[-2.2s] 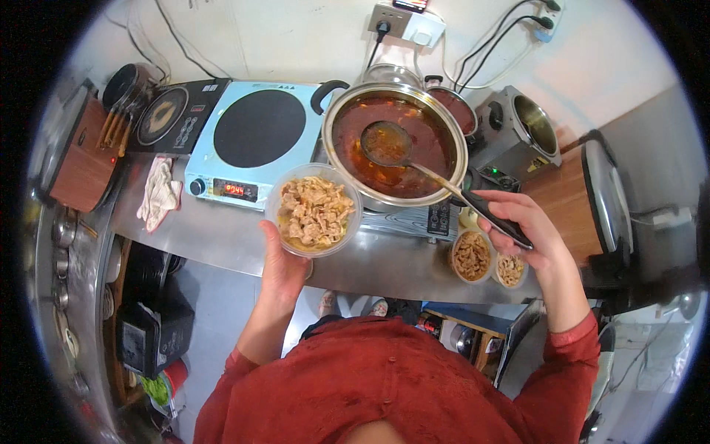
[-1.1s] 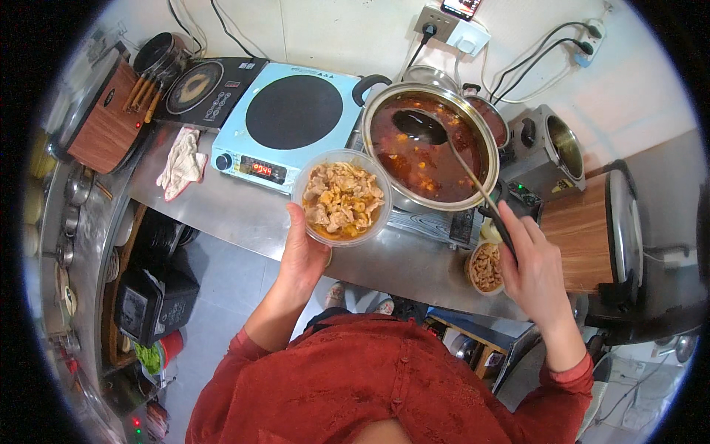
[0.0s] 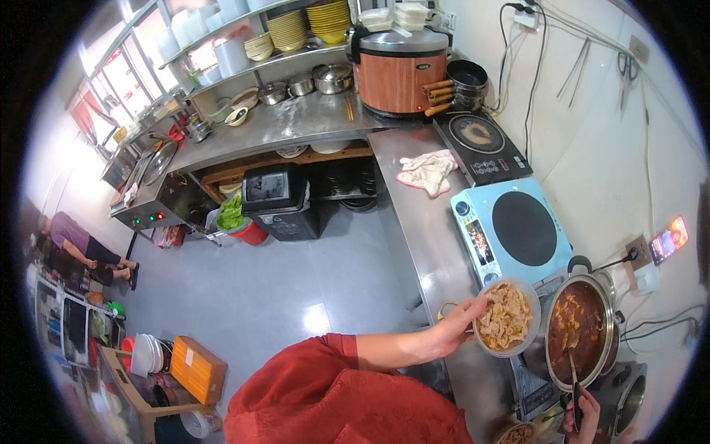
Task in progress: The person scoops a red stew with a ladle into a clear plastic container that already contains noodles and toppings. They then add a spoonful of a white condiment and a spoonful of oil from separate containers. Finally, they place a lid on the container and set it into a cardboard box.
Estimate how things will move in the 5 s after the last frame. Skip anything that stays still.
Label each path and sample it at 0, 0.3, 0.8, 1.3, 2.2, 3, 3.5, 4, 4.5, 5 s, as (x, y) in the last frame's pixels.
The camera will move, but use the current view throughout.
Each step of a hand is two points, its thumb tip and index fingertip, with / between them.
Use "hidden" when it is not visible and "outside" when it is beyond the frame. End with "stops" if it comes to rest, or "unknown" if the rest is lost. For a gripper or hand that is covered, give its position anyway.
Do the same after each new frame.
black-handled soup ladle: (574, 369) (574, 369) (579, 370) (587, 384) (560, 350) (576, 364) (574, 364) (542, 351) (562, 359) (579, 374)
left hand: (480, 296)/(491, 303) (469, 290)/(488, 298) (470, 274)/(491, 292) (475, 273)/(492, 292) (482, 280)/(498, 294) unknown
right hand: (581, 396)/(575, 386) (585, 396)/(581, 391) (575, 406)/(574, 393) (577, 417)/(582, 405) (531, 433)/(560, 402) (565, 403)/(571, 391) (577, 414)/(574, 398) (543, 422)/(549, 397) (564, 429)/(564, 405) (556, 420)/(573, 405)

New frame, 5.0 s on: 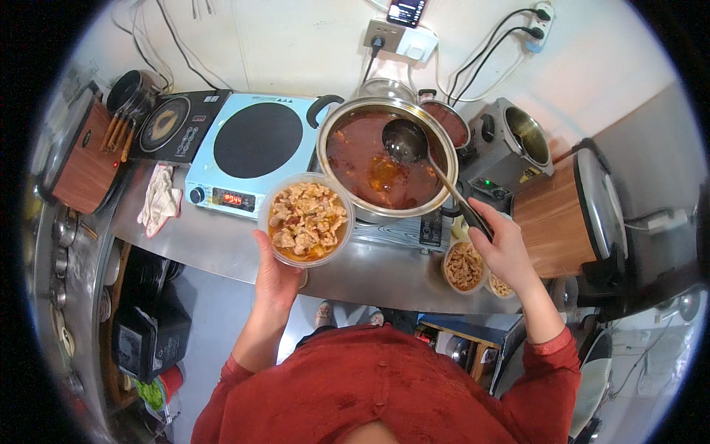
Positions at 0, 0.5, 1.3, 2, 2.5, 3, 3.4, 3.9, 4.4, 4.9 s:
black-handled soup ladle: (443, 178) (430, 183) (377, 208) (403, 198) (425, 177) (422, 193) (435, 186) (444, 181) (433, 189) (441, 193)
right hand: (475, 228)/(473, 202) (472, 215)/(457, 200) (448, 263)/(429, 226) (484, 252)/(460, 228) (469, 225)/(462, 196) (444, 199)/(436, 194) (469, 207)/(458, 198) (482, 210)/(471, 197) (485, 224)/(472, 208) (490, 236)/(480, 213)

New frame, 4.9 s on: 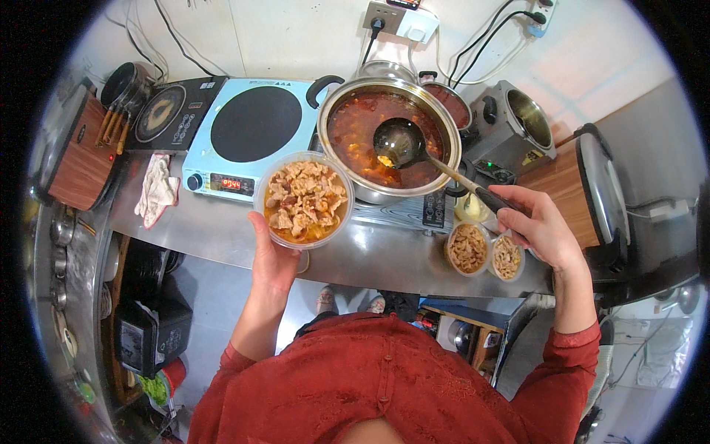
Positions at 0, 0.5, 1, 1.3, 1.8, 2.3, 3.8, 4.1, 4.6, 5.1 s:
clear plastic container of meat stew: (304, 200) (306, 197) (306, 198) (300, 213) (289, 233) (277, 256) (433, 261) (424, 258) (414, 253) (408, 253)
black-handled soup ladle: (450, 172) (428, 178) (407, 192) (439, 154) (428, 176) (440, 188) stops
left hand: (246, 214)/(283, 194) (248, 209)/(285, 190) (249, 210)/(286, 190) (244, 224)/(281, 206) (235, 243)/(271, 224) (240, 229)/(271, 219) (405, 242)/(419, 246) (389, 241)/(406, 245) (381, 236)/(390, 239) (374, 239)/(386, 242)
right hand: (501, 215)/(489, 193) (510, 241)/(494, 208) (493, 255)/(475, 223) (476, 212)/(471, 178) (452, 216)/(438, 185) (296, 226)/(298, 207) (460, 174)/(467, 173) (472, 176)/(475, 177) (476, 186)/(478, 187) (470, 185)/(469, 187)

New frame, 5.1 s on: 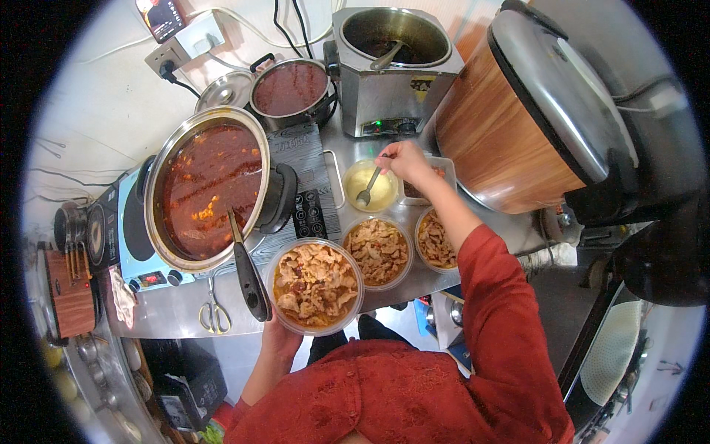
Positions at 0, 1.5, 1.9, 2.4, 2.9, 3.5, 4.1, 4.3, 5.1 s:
clear plastic container of meat stew: (315, 286) (339, 258) (328, 260) (333, 257) (338, 253) (350, 245) (335, 246) (337, 246) (355, 244)
small dark condiment spoon: (372, 182) (393, 172) (373, 193) stops
small shiny spice spoon: hidden hidden hidden (427, 176) (429, 185) (402, 225) (437, 184) (438, 183) (402, 231)
left hand: (258, 297)/(291, 280) (280, 261)/(317, 244) (266, 266)/(307, 249) unknown
right hand: (375, 160)/(378, 162) (418, 158)/(415, 158) (422, 195)/(443, 192) (428, 175)/(429, 171) (457, 191)/(453, 187) (445, 248)/(443, 239) (451, 191)/(451, 189) (458, 190)/(457, 189) (438, 248)/(436, 238)

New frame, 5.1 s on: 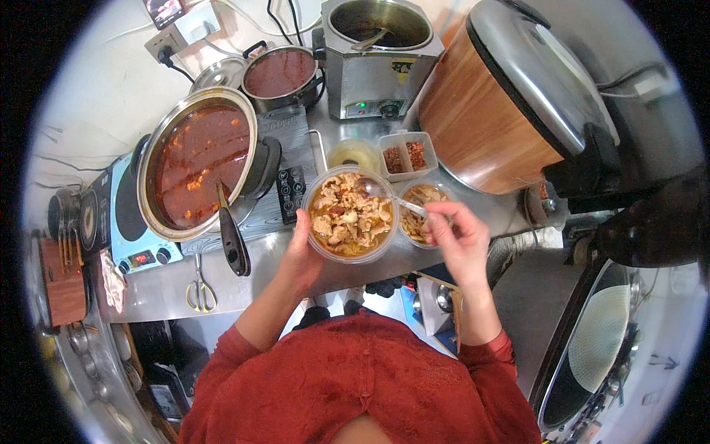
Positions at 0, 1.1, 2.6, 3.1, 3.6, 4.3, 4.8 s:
clear plastic container of meat stew: (351, 214) (300, 292) (154, 146) (226, 83) (274, 67) (282, 67) (296, 65)
small shiny spice spoon: (396, 200) (416, 165) stops
long steel oil ladle: (371, 40) (365, 41) (394, 17) (414, 23) outside outside outside
left hand: (294, 207)/(331, 199) (241, 304)/(278, 280) (90, 179)/(137, 138) (151, 92)/(212, 75) (202, 62)/(261, 60) (210, 58)/(268, 60) (221, 55)/(279, 58)
right hand: (431, 213)/(429, 205) (384, 60)/(381, 40) (397, 20)/(402, 20) (442, 7)/(435, 16) outside outside outside

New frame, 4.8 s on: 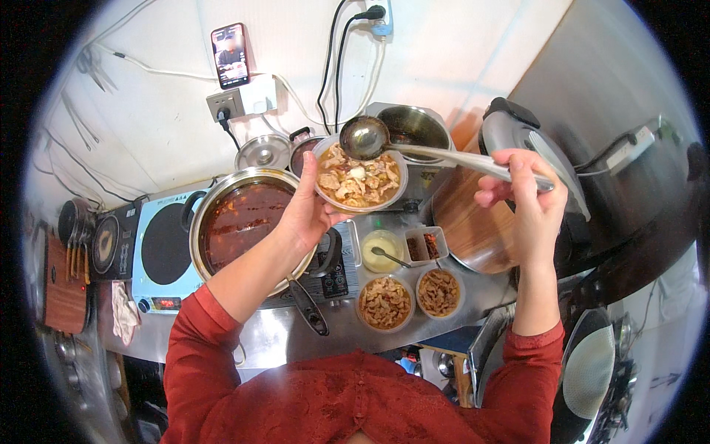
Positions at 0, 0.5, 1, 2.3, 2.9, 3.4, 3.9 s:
clear plastic container of meat stew: (358, 174) (298, 170) (209, 218) (189, 235) (195, 232) (201, 228) (211, 229)
long steel oil ladle: (438, 153) (427, 141) (438, 140) (431, 314) (434, 315) (460, 309) (481, 305)
left hand: (304, 153)/(341, 162) (234, 164)/(280, 159) (152, 230)/(190, 208) (140, 246)/(177, 227) (146, 243)/(182, 225) (152, 237)/(185, 222) (164, 235)/(193, 222)
right hand: (519, 154)/(496, 157) (451, 142)/(445, 140) (463, 134)/(454, 135) (462, 329)/(455, 324) (468, 332)/(460, 326) (501, 328)/(490, 323) (508, 323)/(501, 318)

